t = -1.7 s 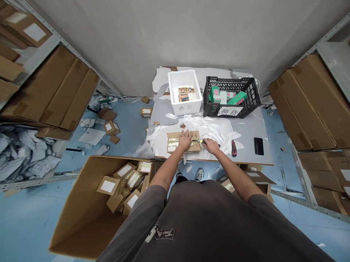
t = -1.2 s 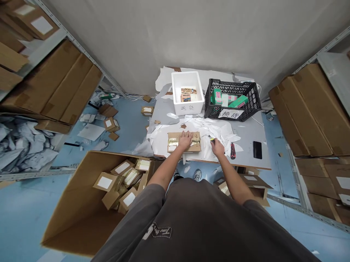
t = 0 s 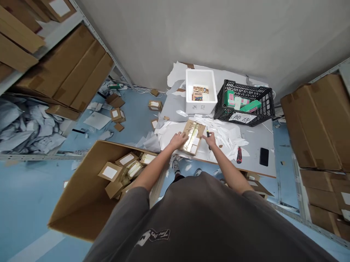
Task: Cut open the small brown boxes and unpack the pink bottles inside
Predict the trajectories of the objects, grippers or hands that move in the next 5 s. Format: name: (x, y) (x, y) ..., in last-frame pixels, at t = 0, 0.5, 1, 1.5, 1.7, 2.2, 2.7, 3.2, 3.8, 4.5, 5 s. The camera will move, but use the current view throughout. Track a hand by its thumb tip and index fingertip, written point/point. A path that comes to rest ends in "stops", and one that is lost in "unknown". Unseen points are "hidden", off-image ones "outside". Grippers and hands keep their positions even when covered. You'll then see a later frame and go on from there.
yellow and black utility knife: (208, 134) (205, 137) (217, 127) (217, 140) (217, 145) (220, 152) (220, 151) (216, 151) (216, 155) (219, 156) (217, 151)
left hand: (184, 142)/(188, 138) (187, 147)/(192, 143) (204, 153)/(203, 140) (203, 153)/(204, 135) (203, 154)/(203, 135) (202, 154)/(203, 135) (202, 154)/(204, 142) (202, 155)/(203, 143) (201, 155)/(202, 144) (201, 154)/(203, 143) (203, 144)/(206, 133)
right hand: (202, 134)/(207, 132) (198, 140)/(204, 137) (212, 129)/(215, 128) unknown

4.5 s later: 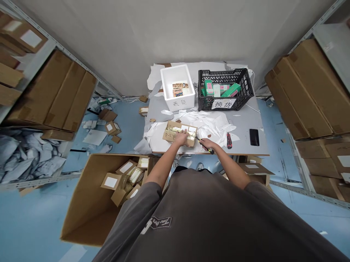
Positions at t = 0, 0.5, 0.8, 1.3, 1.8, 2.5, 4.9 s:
yellow and black utility knife: (205, 146) (203, 142) (200, 141) (200, 141) (198, 138) (199, 137) (185, 130)
left hand: (188, 148)/(189, 137) (190, 138)/(190, 127) (189, 135)/(190, 128) (189, 135)/(189, 130) (188, 135)/(188, 130) (188, 135)/(187, 129) (176, 140)/(175, 138)
right hand: (198, 141)/(201, 144) (200, 140)/(201, 143) (197, 141)/(199, 140) (198, 140)/(201, 139) (198, 139)/(200, 138) (199, 137)/(201, 136) (180, 133)/(184, 132)

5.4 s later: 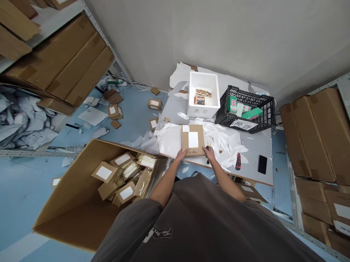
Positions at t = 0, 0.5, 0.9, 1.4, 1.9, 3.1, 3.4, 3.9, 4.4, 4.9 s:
yellow and black utility knife: (202, 149) (201, 157) (198, 146) (188, 129) hidden (207, 136) (212, 147) (208, 148) (213, 150) (209, 148)
left hand: (188, 147)/(187, 146) (184, 149)/(181, 148) (189, 146)/(183, 130) (191, 147)/(185, 131) (191, 146)/(184, 131) (197, 153)/(199, 142) (196, 154)/(199, 142) (195, 154)/(196, 138) (197, 144)/(197, 132) (198, 142)/(197, 131)

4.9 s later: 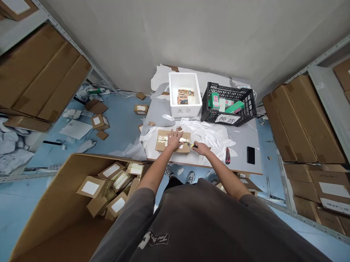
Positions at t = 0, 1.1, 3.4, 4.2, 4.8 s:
yellow and black utility knife: (195, 146) (195, 144) (198, 142) (194, 150) (200, 162)
left hand: (184, 142)/(182, 132) (184, 144)/(181, 134) (178, 157)/(182, 148) (177, 160)/(182, 147) (182, 149)/(182, 136)
right hand: (193, 148)/(194, 147) (193, 145)/(194, 144) (192, 139)/(195, 142) (190, 150)/(192, 153) (193, 153)/(195, 160)

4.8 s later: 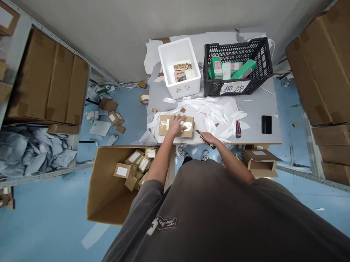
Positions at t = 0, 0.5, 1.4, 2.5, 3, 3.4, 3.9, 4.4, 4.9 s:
small brown taped cardboard box: (176, 126) (176, 128) (176, 130) (173, 127) (163, 127) (168, 125) (167, 131) (166, 130) (165, 126)
yellow and black utility knife: (206, 140) (196, 131) (215, 130) stops
left hand: (186, 130)/(184, 117) (186, 129)/(183, 119) (185, 129)/(181, 120) (166, 123)/(166, 119) (158, 131)/(161, 126) (161, 128)/(163, 128) (169, 143)/(165, 137) (171, 146)/(169, 141) (167, 144)/(168, 140)
right hand: (197, 133)/(200, 138) (195, 133)/(196, 130) unknown

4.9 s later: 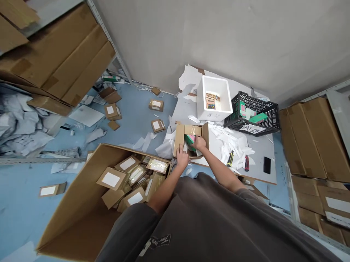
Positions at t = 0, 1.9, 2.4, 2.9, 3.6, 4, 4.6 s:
green and pink bottle carton: (190, 140) (211, 147) (214, 145) (215, 144) (215, 147) stops
right hand: (192, 146)/(195, 139) (210, 152)/(213, 144) (211, 150)/(213, 142) (217, 148)/(217, 141) (215, 140)/(216, 143) (216, 144)/(217, 142) (211, 153)/(215, 149)

